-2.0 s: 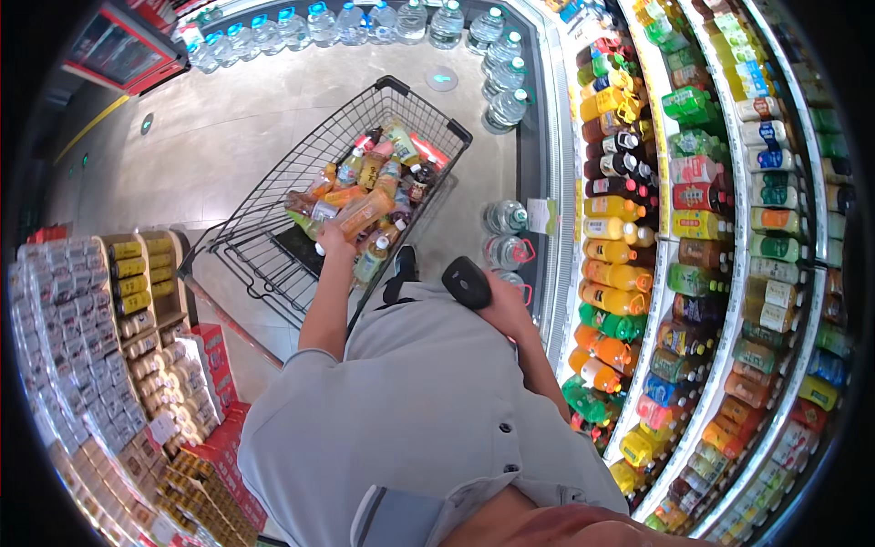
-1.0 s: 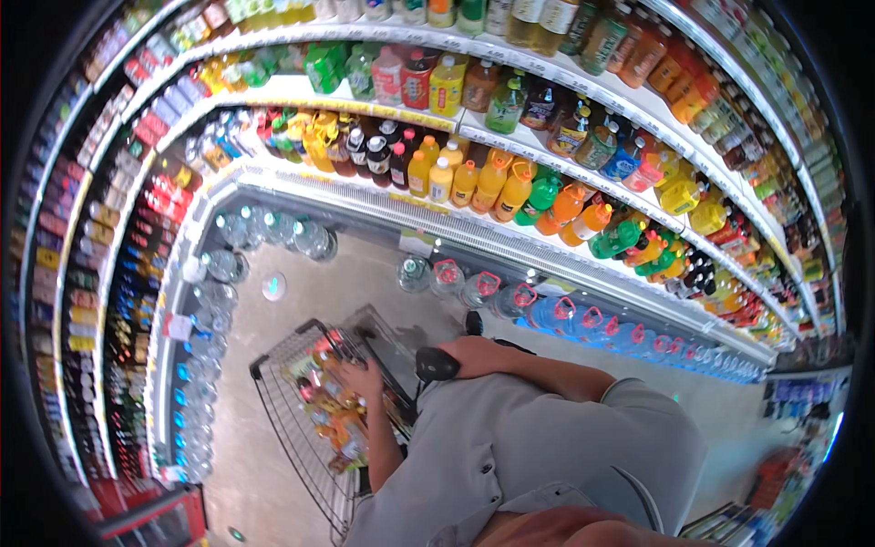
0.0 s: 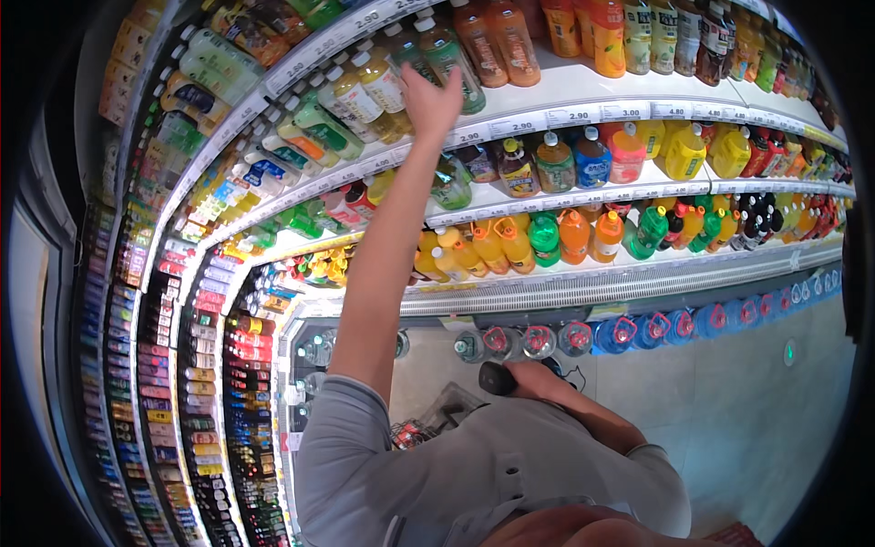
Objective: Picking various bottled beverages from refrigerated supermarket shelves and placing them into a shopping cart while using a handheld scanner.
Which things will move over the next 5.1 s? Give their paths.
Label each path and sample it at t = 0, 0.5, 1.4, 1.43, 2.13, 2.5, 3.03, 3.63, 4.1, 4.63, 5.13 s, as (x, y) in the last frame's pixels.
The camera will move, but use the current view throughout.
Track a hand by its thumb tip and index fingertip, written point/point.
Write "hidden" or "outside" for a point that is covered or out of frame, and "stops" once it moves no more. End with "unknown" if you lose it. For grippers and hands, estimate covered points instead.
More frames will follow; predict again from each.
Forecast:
black handheld scanner: (496, 379) (506, 371) (456, 429) (454, 436) (449, 482) (457, 475) (468, 445) (490, 395) (499, 384) (485, 377) (430, 389)
dark green-label tea bottle: (450, 66) (433, 90) (424, 458) (424, 461) (437, 504) (419, 515) stops
white-label amber tea bottle: (387, 89) (387, 89) (387, 89) (387, 89) (387, 89) (387, 89) (387, 89) (387, 89) (392, 104) (379, 292) (404, 418)
left hand: (458, 72)/(412, 63) (446, 92)/(421, 81) (402, 449)/(420, 442) (402, 452)/(419, 445) (440, 518)/(446, 508) (415, 471)/(419, 470) (410, 402)/(414, 402) (404, 152)/(390, 131) (414, 101)/(397, 82) (340, 268)/(341, 256) (363, 403)/(378, 392)
right hand: (505, 394)/(504, 373) (513, 383)/(511, 364) (472, 435)/(454, 427) (468, 440)/(450, 434) (459, 484)/(447, 475) (465, 478)/(457, 468) (476, 454)/(475, 439) (497, 411)/(498, 391) (509, 395)/(509, 378) (494, 386)/(491, 371) (440, 396)/(424, 384)

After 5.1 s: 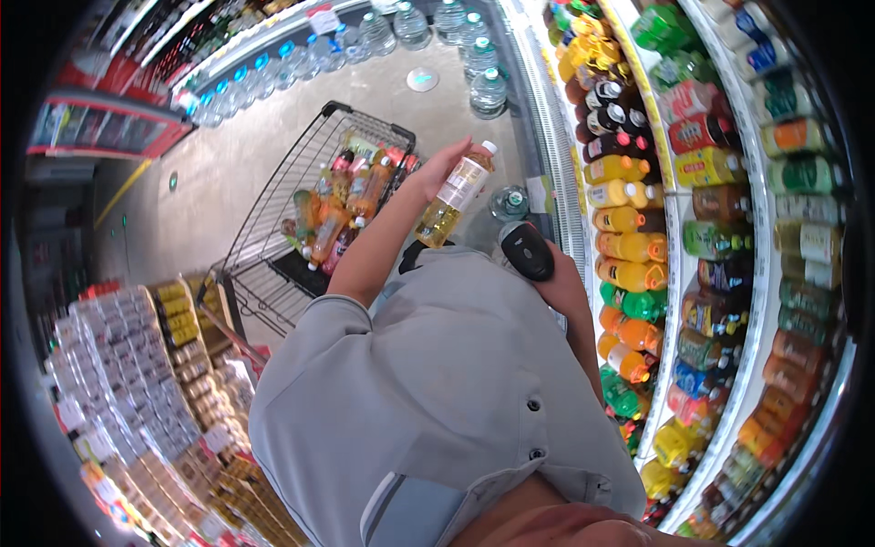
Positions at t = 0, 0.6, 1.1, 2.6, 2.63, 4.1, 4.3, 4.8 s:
black handheld scanner: (526, 252) (466, 199) (435, 167) (552, 302) (552, 299) (482, 205) (491, 209) (505, 218)
white-label amber tea bottle: (457, 193) (357, 195) (352, 184) hidden hidden (352, 174) stops
white-label yellow tea bottle: hidden hidden hidden (805, 234) (806, 232) (416, 190) (424, 185) (459, 187)
left hand: (466, 136)/(488, 155) (330, 175)/(327, 174) (357, 202)/(361, 201) (810, 251)/(820, 245) (810, 244)/(821, 239) (406, 140)/(424, 145) (424, 137)/(438, 139) (459, 149)/(454, 142)
right hand: (523, 270)/(529, 238) (467, 216)/(468, 195) (441, 177)/(444, 162) (540, 308)/(553, 305) (540, 307)/(553, 303) (479, 227)/(479, 195) (483, 227)/(489, 197) (496, 236)/(504, 205)

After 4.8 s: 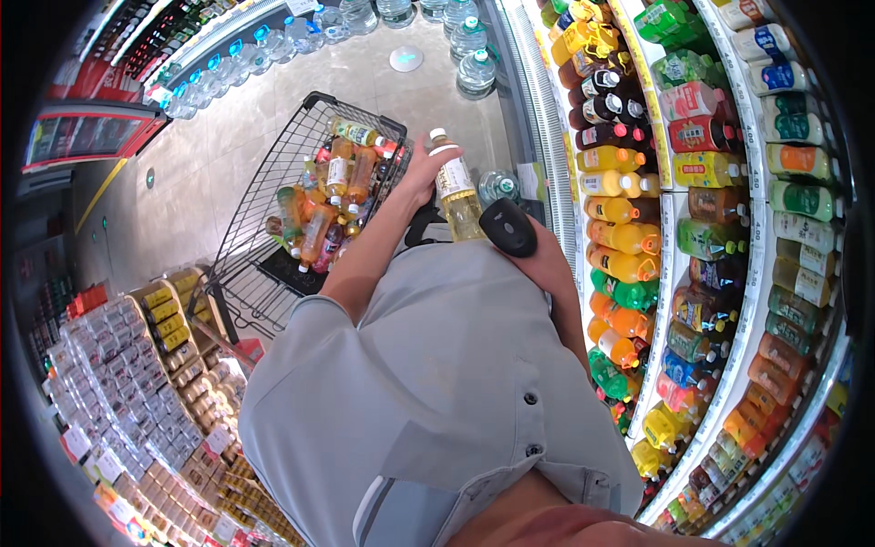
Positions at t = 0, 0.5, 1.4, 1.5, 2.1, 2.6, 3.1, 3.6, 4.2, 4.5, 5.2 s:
black handheld scanner: (509, 227) (508, 227) (497, 220) (496, 221) (489, 223) (489, 221) (486, 221) (484, 220) (483, 222) (479, 223) (453, 196)
white-label yellow tea bottle: (455, 186) (439, 182) (423, 193) (420, 190) (417, 177) (404, 180) (416, 177) (401, 183) (401, 196) (393, 194) (354, 170)
left hand: (456, 148)/(449, 138) (428, 130)/(463, 143) (413, 147)/(457, 166) (409, 146)/(457, 164) (392, 140)/(440, 145) (380, 142)/(433, 142) (400, 136)/(444, 142) (397, 143)/(431, 142) (398, 151)/(430, 166) (389, 150)/(418, 160) (355, 187)/(367, 191)
right hand: (499, 247)/(507, 213) (501, 247)/(507, 217) (493, 238)/(498, 217) (492, 239)/(498, 217) (485, 245)/(491, 219) (485, 242)/(491, 219) (483, 247)/(488, 212) (480, 244)/(483, 211) (480, 244)/(484, 215) (475, 243)/(478, 211) (449, 217)/(453, 188)

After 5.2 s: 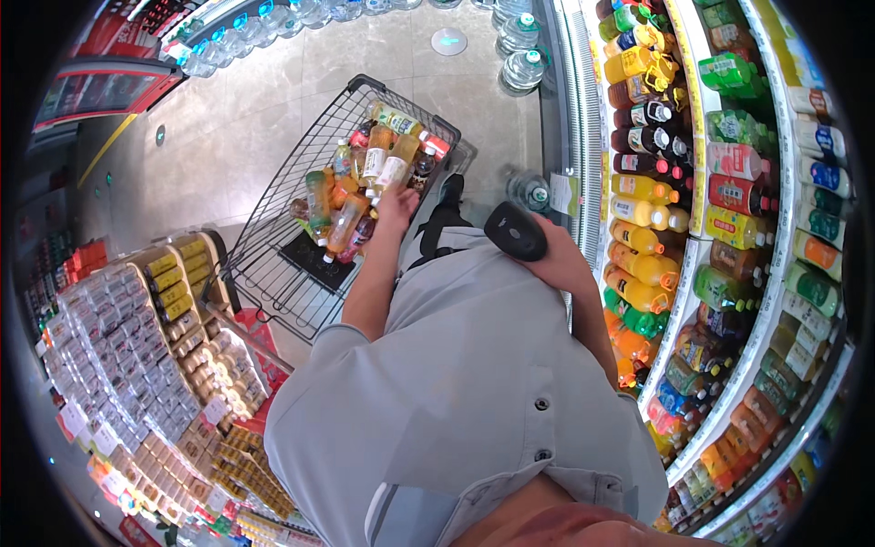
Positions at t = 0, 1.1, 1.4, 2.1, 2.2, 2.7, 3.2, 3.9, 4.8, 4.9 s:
black handheld scanner: (515, 231) (518, 212) (497, 199) (529, 225) (540, 239) (567, 285) (573, 300) (552, 284) (475, 192) (467, 182)
white-label yellow tea bottle: (396, 165) (374, 104) stops
pale green drink bottle: (813, 290) (813, 290) (813, 290) (813, 290) (813, 290) (815, 281) (816, 279) (589, 153) (381, 160) (374, 156)
left hand: (392, 180)/(403, 184) (428, 118)/(422, 114) (421, 123)/(421, 110) (504, 138)/(506, 109) (556, 150)/(567, 128) (817, 283)/(832, 262) (825, 295)/(833, 278) (616, 79)/(637, 129) (358, 107)/(388, 111) (353, 103)/(382, 105)
right hand: (510, 253)/(516, 221) (511, 225)/(523, 212) (494, 218)/(507, 205) (524, 241)/(533, 232) (535, 253)/(543, 245) (554, 296)/(571, 282) (561, 310)/(577, 297) (550, 298)/(555, 281) (481, 215)/(475, 183) (479, 203)/(468, 171)

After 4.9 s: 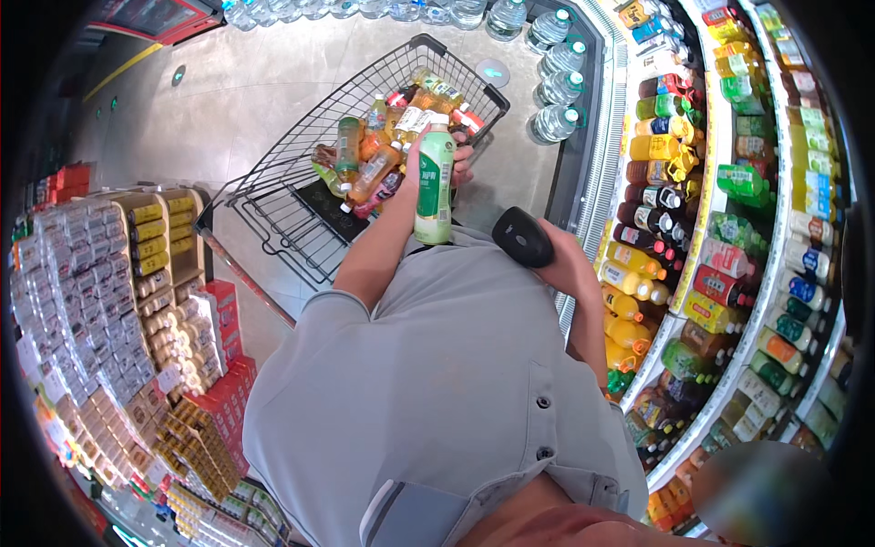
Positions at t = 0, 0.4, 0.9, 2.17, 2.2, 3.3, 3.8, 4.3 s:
black handheld scanner: (522, 238) (508, 207) (503, 191) (567, 252) (568, 254) (602, 299) (604, 313) (602, 307)
pale green drink bottle: (433, 182) (426, 156) (382, 86) stops
orange-label pale yellow bottle: (782, 351) (782, 351) (782, 351) (782, 351) (782, 351) (779, 346) (692, 282) (591, 213)
left hand: (426, 123)/(459, 137) (401, 110)/(433, 113) (375, 116)/(390, 113) (622, 208)/(624, 201) (637, 219)/(639, 212) (770, 361)/(780, 371) (722, 312)/(716, 311) (640, 225)/(619, 237)
right hand: (527, 260)/(526, 229) (514, 227)/(513, 198) (503, 207)/(510, 186) (557, 261)/(565, 258) (559, 262)/(568, 260) (589, 308)/(599, 304) (595, 319)/(603, 315) (595, 316)/(603, 310)

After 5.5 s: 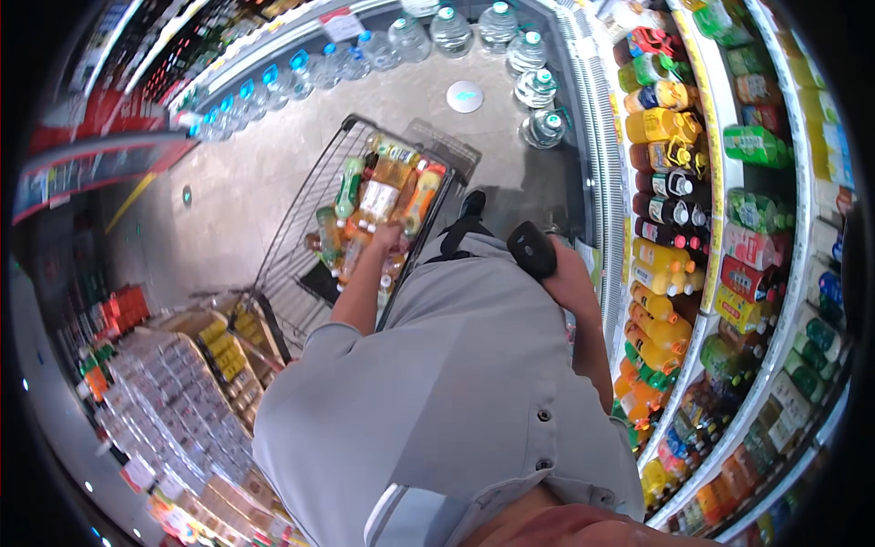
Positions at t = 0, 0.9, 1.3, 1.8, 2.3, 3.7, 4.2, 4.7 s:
black handheld scanner: (532, 250) (577, 314) (587, 348) (587, 346) (567, 319) (505, 226) (494, 215) (480, 216)
teal-label white bottle: (824, 347) (824, 347) (821, 343) (793, 327) (524, 222) (457, 170) (436, 169) (398, 179)
left hand: (400, 225)/(403, 228) (735, 254)/(739, 250) (817, 340)/(823, 336) (816, 294)/(827, 277) (517, 186)/(539, 192) (463, 177)/(459, 142) (427, 144)/(452, 152) (400, 160)/(407, 158)
right hand: (532, 262)/(541, 244) (563, 323)/(581, 314) (575, 354)/(586, 350) (577, 357)/(587, 346) (569, 331)/(573, 315) (510, 242)/(512, 221) (500, 230)/(501, 209) (483, 232)/(484, 211)

